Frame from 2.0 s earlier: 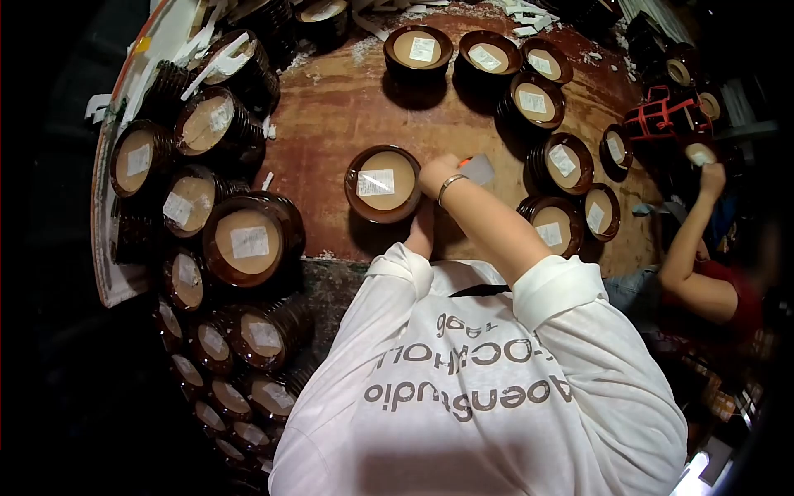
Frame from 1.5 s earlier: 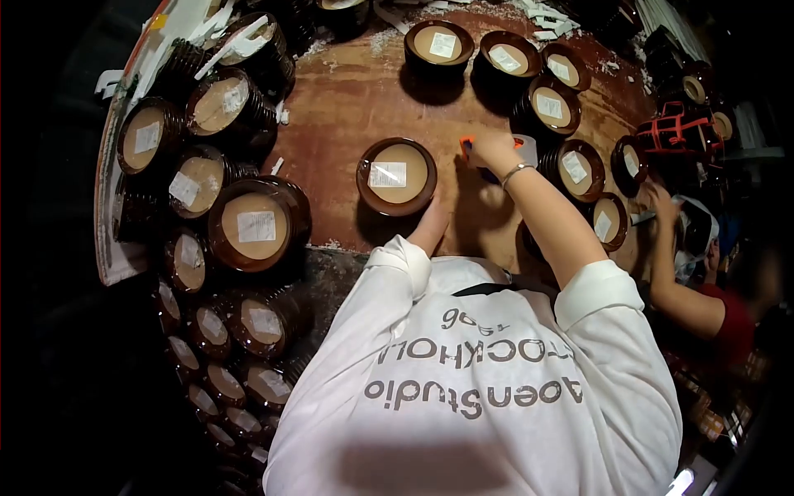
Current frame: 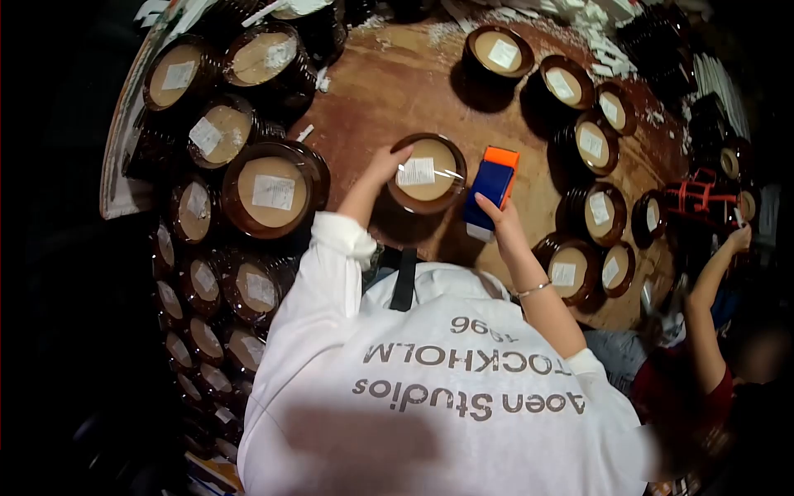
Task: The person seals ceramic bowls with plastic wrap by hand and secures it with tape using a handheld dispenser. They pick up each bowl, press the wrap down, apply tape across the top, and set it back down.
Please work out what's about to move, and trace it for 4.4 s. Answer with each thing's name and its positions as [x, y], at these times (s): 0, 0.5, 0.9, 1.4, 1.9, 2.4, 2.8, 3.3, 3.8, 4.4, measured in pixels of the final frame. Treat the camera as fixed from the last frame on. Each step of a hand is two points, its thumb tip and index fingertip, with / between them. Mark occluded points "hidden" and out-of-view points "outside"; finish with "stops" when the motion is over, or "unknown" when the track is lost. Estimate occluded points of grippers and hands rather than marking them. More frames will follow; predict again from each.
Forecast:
blue and orange tape dispenser: [491, 190] [502, 155] [476, 158] [448, 184] [462, 208] [468, 206] [468, 200] [588, 249] [721, 187] [529, 84]
stack of brown ceramic bowls: [426, 174] [414, 187] [430, 183] [431, 177] [443, 168] stops
left hand: [412, 146]/[412, 149] [366, 198]/[399, 187] [385, 193]/[415, 185] [391, 178]/[412, 178] [373, 158]/[388, 149] [426, 161]/[432, 160] [422, 150]/[422, 154] [326, 107]/[329, 114] [344, 98]/[346, 108] [374, 153]/[371, 160]
right hand: [478, 196]/[481, 194] [511, 155]/[501, 155] [491, 159]/[481, 157] [466, 194]/[454, 174] [472, 244]/[469, 212] [475, 243]/[468, 207] [479, 234]/[474, 206] [602, 282]/[591, 257] [738, 220]/[729, 165] [552, 82]/[555, 77]

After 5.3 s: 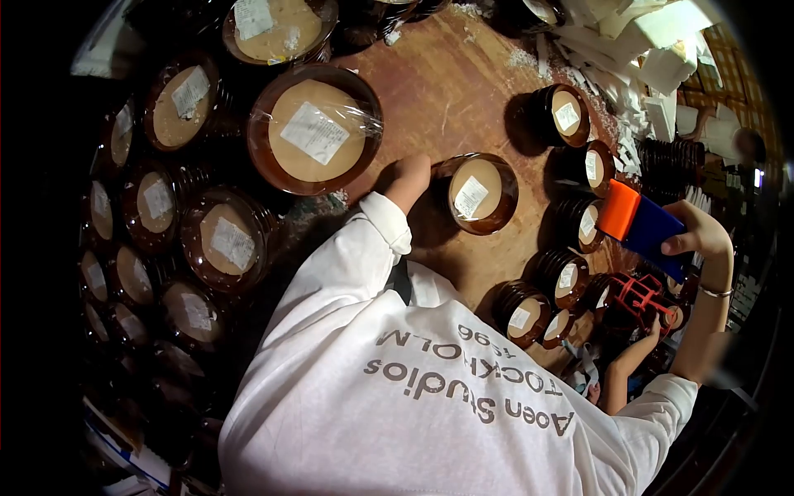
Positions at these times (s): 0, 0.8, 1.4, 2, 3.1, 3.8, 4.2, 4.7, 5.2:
blue and orange tape dispenser: [643, 227] [593, 255] [552, 254] [529, 220] [473, 240] [484, 210] [491, 209] [497, 237] [530, 227]
stack of brown ceramic bowls: [480, 193] [490, 200] [477, 192] [484, 164] [475, 134] [495, 146] [491, 150] [487, 136] [471, 120]
left hand: [424, 167]/[421, 169] [485, 252]/[509, 215] [474, 236]/[492, 208] [489, 176]/[483, 159] [496, 108]/[472, 115] [478, 107]/[528, 100] [482, 130]/[521, 144] [480, 128]/[514, 103] [476, 122]/[448, 116]
right hand: [667, 253]/[653, 233] [602, 262]/[604, 258] [554, 257]/[553, 259] [547, 214]/[531, 216] [496, 234]/[479, 235] [508, 207]/[494, 212] [515, 208]/[504, 206] [522, 234]/[510, 234] [548, 221]/[524, 227]

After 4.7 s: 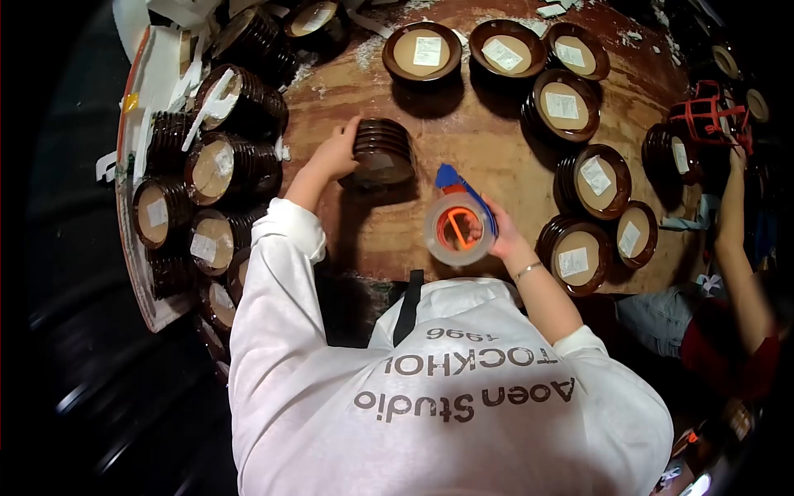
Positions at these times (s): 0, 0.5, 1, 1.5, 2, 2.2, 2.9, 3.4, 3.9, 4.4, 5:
blue and orange tape dispenser: [460, 219] [421, 217] [430, 211] [431, 210] [461, 228] [475, 239] [459, 230] [490, 199] [476, 194] stops
stack of brown ceramic bowls: [381, 153] [368, 150] [377, 167] [370, 169] [373, 170] [372, 170] [372, 169] [372, 169] [372, 169] [352, 169] [289, 186]
left hand: [358, 164]/[359, 117] [355, 161]/[349, 169] [359, 187]/[375, 183] [375, 196]/[324, 178] [394, 205]/[387, 153] unknown
right hand: [485, 195]/[468, 208] [426, 199]/[418, 221] [432, 202]/[436, 215] [430, 206]/[441, 219] [464, 229]/[470, 237] [470, 235]/[477, 243] [443, 211]/[450, 221] [472, 206]/[496, 199] [414, 216]/[443, 179] [370, 166]/[379, 153] [302, 180]/[324, 164]

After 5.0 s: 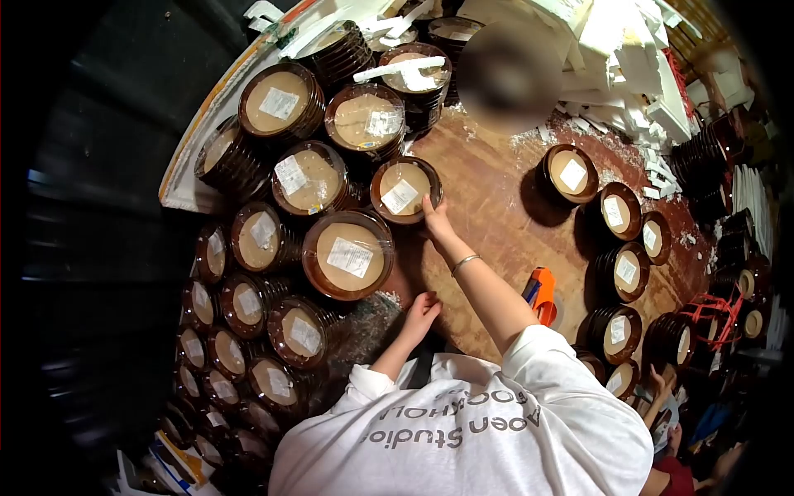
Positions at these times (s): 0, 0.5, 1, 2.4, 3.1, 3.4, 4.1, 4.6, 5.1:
blue and orange tape dispenser: [540, 298] [540, 298] [540, 298] [540, 298] [540, 298] [540, 298] [542, 300] [566, 316] [509, 400]
stack of brown ceramic bowls: [568, 175] [568, 175] [568, 175] [565, 176] [489, 284] [490, 279] [493, 285] stops
left hand: [439, 305]/[435, 293] [435, 298]/[429, 287] [490, 283]/[483, 268] [551, 170]/[545, 156] [473, 286]/[457, 275] [470, 281]/[460, 273] [475, 318]/[454, 284] [493, 319]/[483, 281] [511, 343]/[515, 302]
right hand: [423, 195]/[440, 195] [507, 196]/[481, 212] [598, 188]/[585, 201] [569, 189]/[574, 188] [506, 284]/[512, 270] [523, 287]/[529, 281] [519, 304]/[541, 302] [564, 325]/[566, 314] [533, 425]/[502, 400]

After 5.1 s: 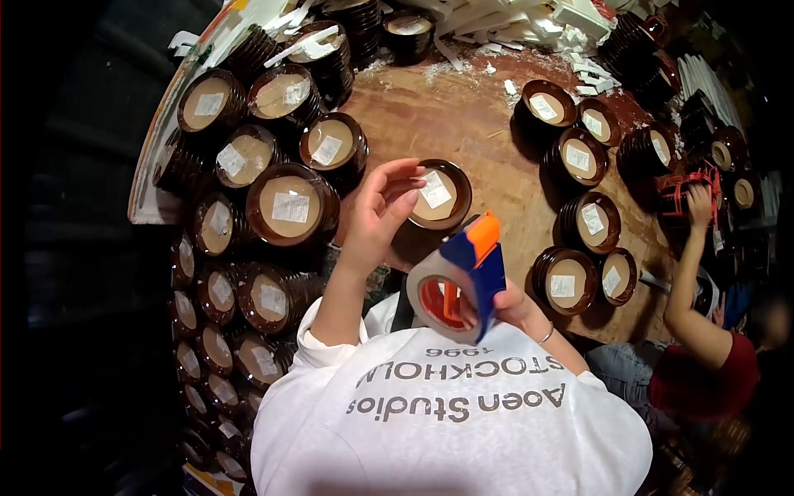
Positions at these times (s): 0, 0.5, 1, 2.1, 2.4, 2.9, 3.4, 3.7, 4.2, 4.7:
blue and orange tape dispenser: [459, 279] [453, 262] [450, 266] [453, 273] [449, 271] [439, 272] [504, 277] [647, 252] [679, 240] [563, 87]
left hand: [417, 195]/[415, 162] [424, 283]/[429, 236] [418, 288]/[430, 250] [412, 299]/[416, 288] [415, 287]/[414, 278] [420, 242]/[412, 234] [298, 158]/[286, 159] [288, 96]/[280, 99] [306, 110]/[303, 116] [370, 177]/[367, 184]
right hand: [502, 305]/[458, 288] [461, 315]/[454, 250] [454, 309]/[461, 269] [453, 311]/[457, 280] [454, 312]/[451, 277] [453, 317]/[453, 271] [526, 315]/[510, 267] [667, 302]/[642, 243] [702, 265]/[684, 220] [569, 81]/[565, 58]

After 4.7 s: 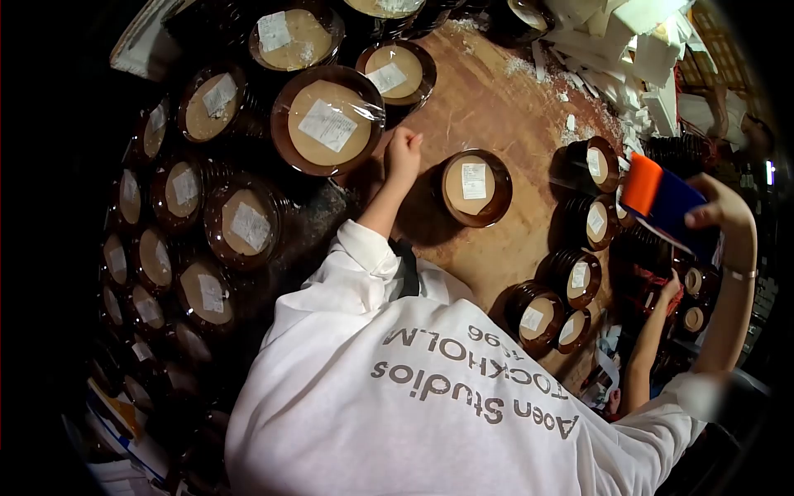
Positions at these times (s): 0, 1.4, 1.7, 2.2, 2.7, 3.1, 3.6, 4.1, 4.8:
blue and orange tape dispenser: [670, 208] [619, 172] [612, 205] [573, 248] [555, 266] [565, 270] [573, 318] [532, 320] [528, 251]
left hand: [421, 134]/[412, 138] [430, 167]/[436, 173] [435, 181]/[418, 168] [465, 229]/[494, 186] [471, 248]/[496, 226] [477, 229]/[490, 216] [461, 222]/[480, 212] [481, 263]/[515, 256] unknown
right hand: [689, 224]/[682, 187] [635, 179]/[630, 174] [623, 211]/[623, 201] [580, 252]/[577, 249] [558, 268]/[550, 270] [570, 274]/[560, 278] [573, 319]/[572, 318] [525, 311]/[529, 313] [494, 239]/[496, 232]

